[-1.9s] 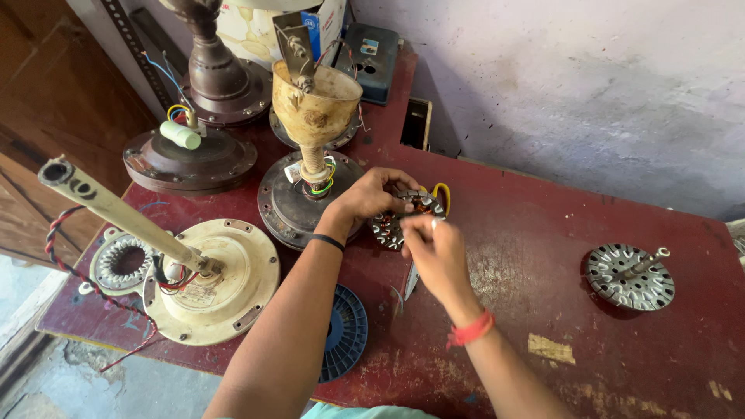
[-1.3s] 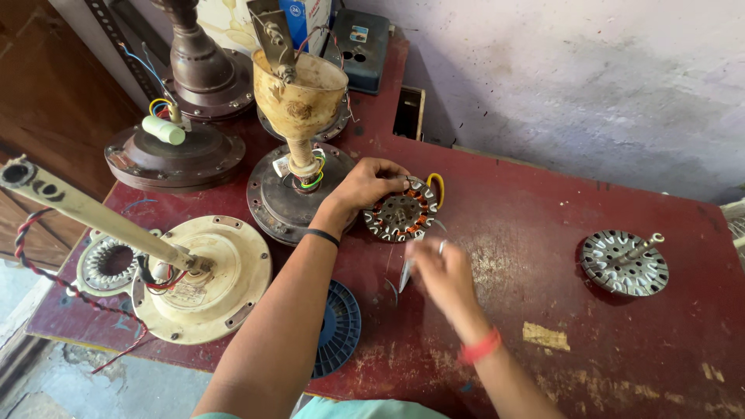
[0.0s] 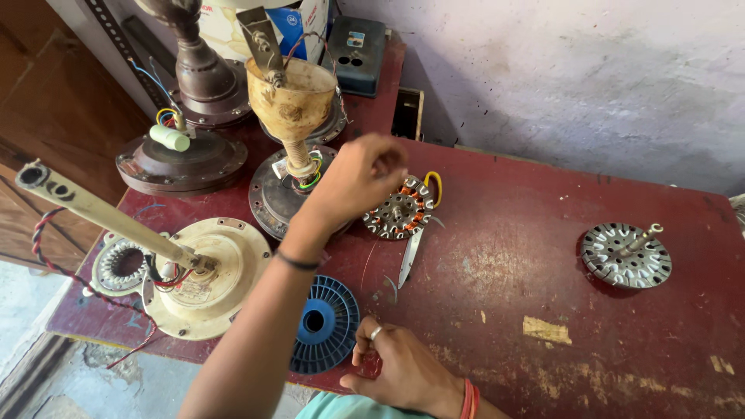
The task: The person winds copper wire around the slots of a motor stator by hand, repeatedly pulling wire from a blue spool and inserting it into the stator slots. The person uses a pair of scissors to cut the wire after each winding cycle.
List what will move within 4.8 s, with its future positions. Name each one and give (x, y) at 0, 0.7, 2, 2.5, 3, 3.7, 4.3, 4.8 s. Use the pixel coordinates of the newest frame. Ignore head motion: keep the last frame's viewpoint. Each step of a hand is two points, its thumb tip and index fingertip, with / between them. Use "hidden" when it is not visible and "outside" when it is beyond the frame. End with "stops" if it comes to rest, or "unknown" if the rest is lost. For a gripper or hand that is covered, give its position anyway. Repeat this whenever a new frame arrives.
left hand: (400, 176)/(399, 163) (321, 382)/(374, 286) (342, 382)/(386, 291) (365, 310)/(365, 233) (399, 183)/(399, 172) (399, 205)/(408, 188) (398, 202)/(404, 185) (398, 184)/(398, 179)
right hand: (344, 384)/(363, 353) (369, 360)/(376, 355) (380, 308)/(380, 304) (385, 279)/(385, 274) (401, 196)/(407, 199) (414, 175)/(425, 175) (383, 209)/(385, 216) (386, 292)/(383, 292)

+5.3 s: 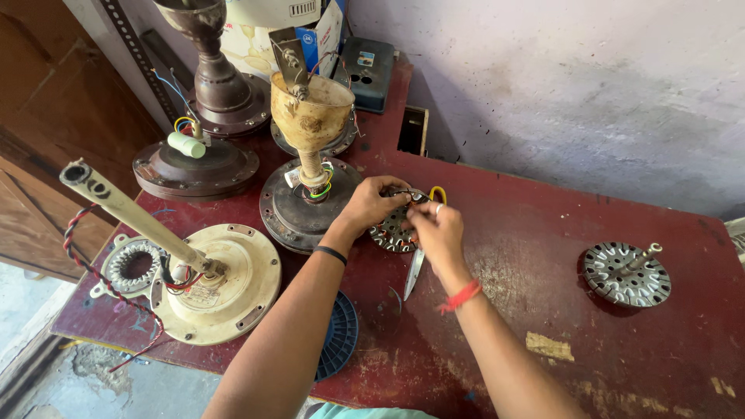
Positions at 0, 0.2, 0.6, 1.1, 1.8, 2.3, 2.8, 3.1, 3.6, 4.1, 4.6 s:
left hand: (408, 197)/(407, 190) (408, 197)/(408, 190) (409, 198)/(408, 191) (408, 199)/(409, 191) (418, 193)/(415, 187) (419, 184)/(421, 181) (408, 180)/(415, 180) stops
right hand: (411, 211)/(407, 213) (392, 312)/(389, 314) (407, 253)/(410, 263) (410, 268)/(407, 269) (407, 316)/(403, 324) (410, 318)/(407, 326) (449, 229)/(447, 228) (437, 194)/(431, 180) (423, 207)/(417, 206) (437, 232)/(416, 232) (416, 224)/(411, 224)

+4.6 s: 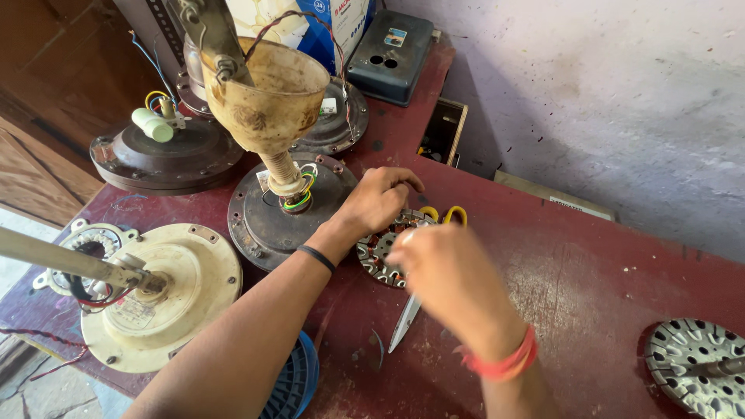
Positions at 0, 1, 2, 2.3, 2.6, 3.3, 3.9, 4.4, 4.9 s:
copper-wound motor stator: (387, 244) (391, 246) (408, 251) (404, 239) (404, 242) (399, 245) (415, 282) stops
left hand: (401, 190)/(417, 188) (401, 192)/(415, 191) (402, 189)/(415, 189) (403, 189)/(416, 188) (403, 188)/(415, 187) (404, 191)/(418, 188) (422, 254)/(388, 262) (396, 227)/(379, 242) (390, 290)/(385, 295)
right hand: (397, 261)/(393, 259) (395, 259)/(389, 261) (299, 397)/(307, 386) (391, 278)/(379, 254) (369, 281)/(381, 295) (386, 257)/(395, 265) (311, 364)/(316, 363) (409, 253)/(405, 235) (403, 281)/(390, 261)

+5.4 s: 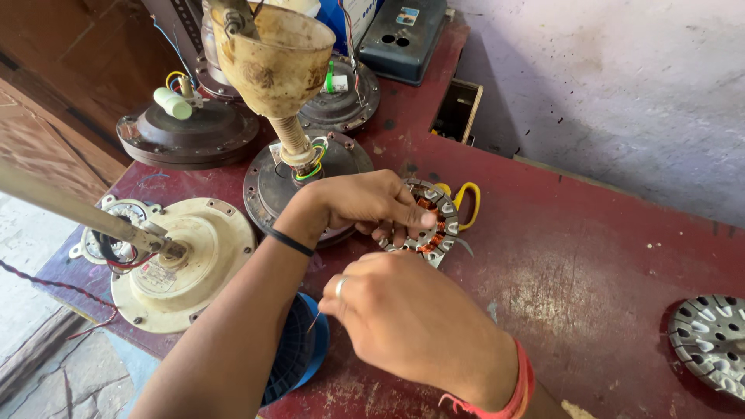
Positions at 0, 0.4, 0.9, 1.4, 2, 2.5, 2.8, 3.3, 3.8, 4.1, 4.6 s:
left hand: (426, 220)/(403, 236) (395, 257)/(381, 266) (424, 220)/(399, 238) (399, 221)/(378, 245) (421, 219)/(398, 223) (396, 257)/(397, 265) (408, 200)/(403, 223) (405, 247)/(404, 254) (424, 199)/(435, 208) (420, 201)/(430, 211) (401, 211)/(416, 217)
right hand: (333, 308)/(341, 312) (429, 218)/(408, 188) (316, 356)/(310, 350) (399, 232)/(389, 234) (291, 403)/(300, 385) (422, 217)/(412, 204) (379, 293)/(374, 296) (434, 211)/(423, 189) (449, 176)/(448, 169) (458, 182)/(458, 180) (442, 160)/(446, 162)

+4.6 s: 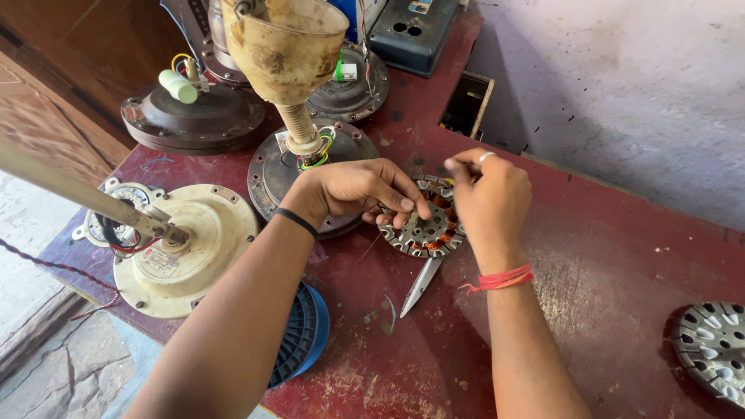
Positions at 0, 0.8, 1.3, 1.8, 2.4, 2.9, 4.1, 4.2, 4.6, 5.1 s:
left hand: (407, 209)/(423, 216) (394, 192)/(405, 203) (415, 185)/(410, 213) (401, 249)/(403, 252) (420, 204)/(410, 234) (407, 236)/(403, 247) (406, 220)/(403, 237) (407, 214)/(404, 232) (411, 219)/(416, 225) (410, 217)/(406, 228)
right hand: (451, 159)/(455, 160) (419, 177)/(420, 175) (400, 247)/(406, 247) (382, 276)/(370, 266) (386, 287)/(387, 291) outside/(325, 418) (425, 216)/(416, 213) (420, 220)/(411, 219) outside unknown

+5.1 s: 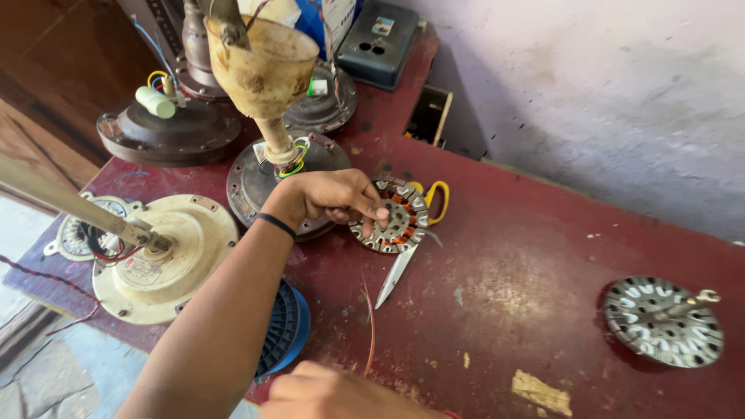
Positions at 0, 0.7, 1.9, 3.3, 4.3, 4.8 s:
blue wire spool: (281, 326) (281, 326) (315, 306) (344, 351) (292, 325) (272, 332)
left hand: (382, 213)/(379, 224) (391, 133)/(380, 145) (276, 255)/(303, 248) (341, 344)/(348, 287) (281, 319)/(297, 266) (255, 309)/(300, 274)

